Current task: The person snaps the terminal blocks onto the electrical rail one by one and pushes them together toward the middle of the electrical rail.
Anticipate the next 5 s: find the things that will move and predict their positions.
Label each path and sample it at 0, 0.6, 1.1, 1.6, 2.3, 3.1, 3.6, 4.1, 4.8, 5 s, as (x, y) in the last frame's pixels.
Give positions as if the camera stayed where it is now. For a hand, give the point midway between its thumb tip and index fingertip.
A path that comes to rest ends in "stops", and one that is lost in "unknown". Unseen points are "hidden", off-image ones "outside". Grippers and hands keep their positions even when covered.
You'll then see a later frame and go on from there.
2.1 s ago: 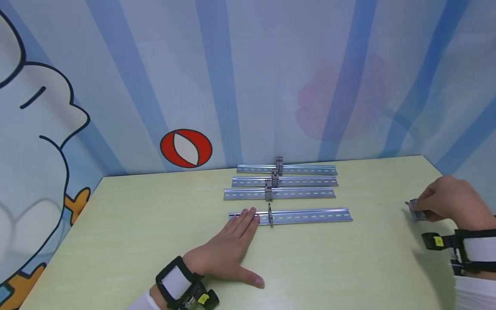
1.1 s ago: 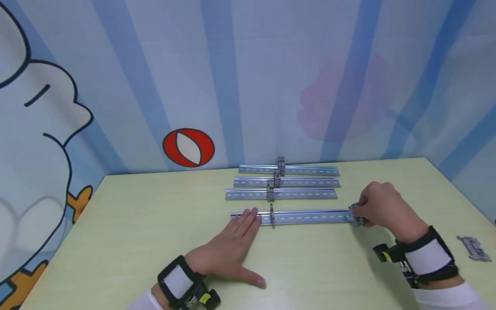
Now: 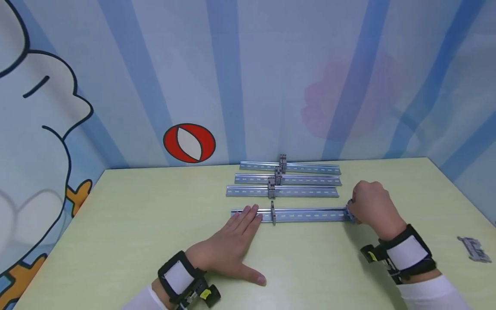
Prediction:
gray terminal block: (350, 212) (352, 211) (353, 212) (350, 213) (345, 213) (338, 212) (330, 211) (324, 212) (318, 212) (316, 212)
right hand: (348, 204) (345, 209) (343, 206) (341, 207) (338, 207) (331, 206) (326, 206) (319, 206) (312, 205) (310, 204)

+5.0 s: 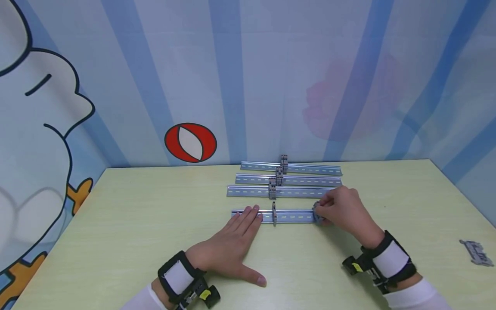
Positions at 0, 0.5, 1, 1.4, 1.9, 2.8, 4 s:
gray terminal block: (317, 213) (312, 213) (305, 213) (300, 213) (295, 213) (285, 213) hidden
right hand: (311, 205) (306, 206) (299, 205) (295, 206) (290, 206) (280, 206) unknown

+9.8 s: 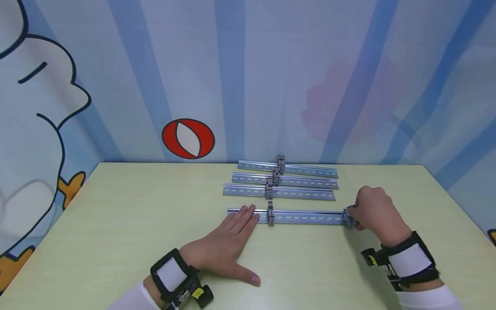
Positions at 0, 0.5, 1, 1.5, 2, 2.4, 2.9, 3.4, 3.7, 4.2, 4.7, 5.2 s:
gray terminal block: (350, 217) (347, 215) (348, 214) (348, 215) (347, 216) (338, 215) (331, 215) (324, 214) (321, 214) (314, 215) (308, 214) (302, 214)
right hand: (346, 212) (343, 209) (343, 210) (340, 211) (338, 210) (332, 210) (327, 209) (320, 209) (316, 209) (311, 209) (304, 208) (297, 208)

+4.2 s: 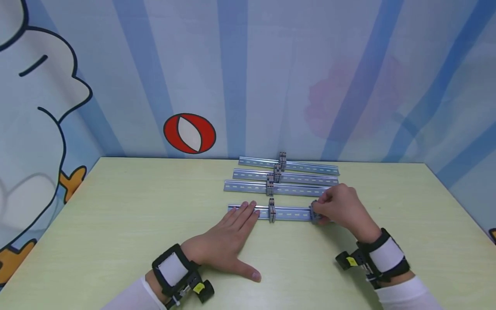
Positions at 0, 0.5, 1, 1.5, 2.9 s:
gray terminal block: (315, 212) (309, 211) (302, 211) (296, 211) hidden
right hand: (312, 206) (304, 205) (298, 205) (293, 205) unknown

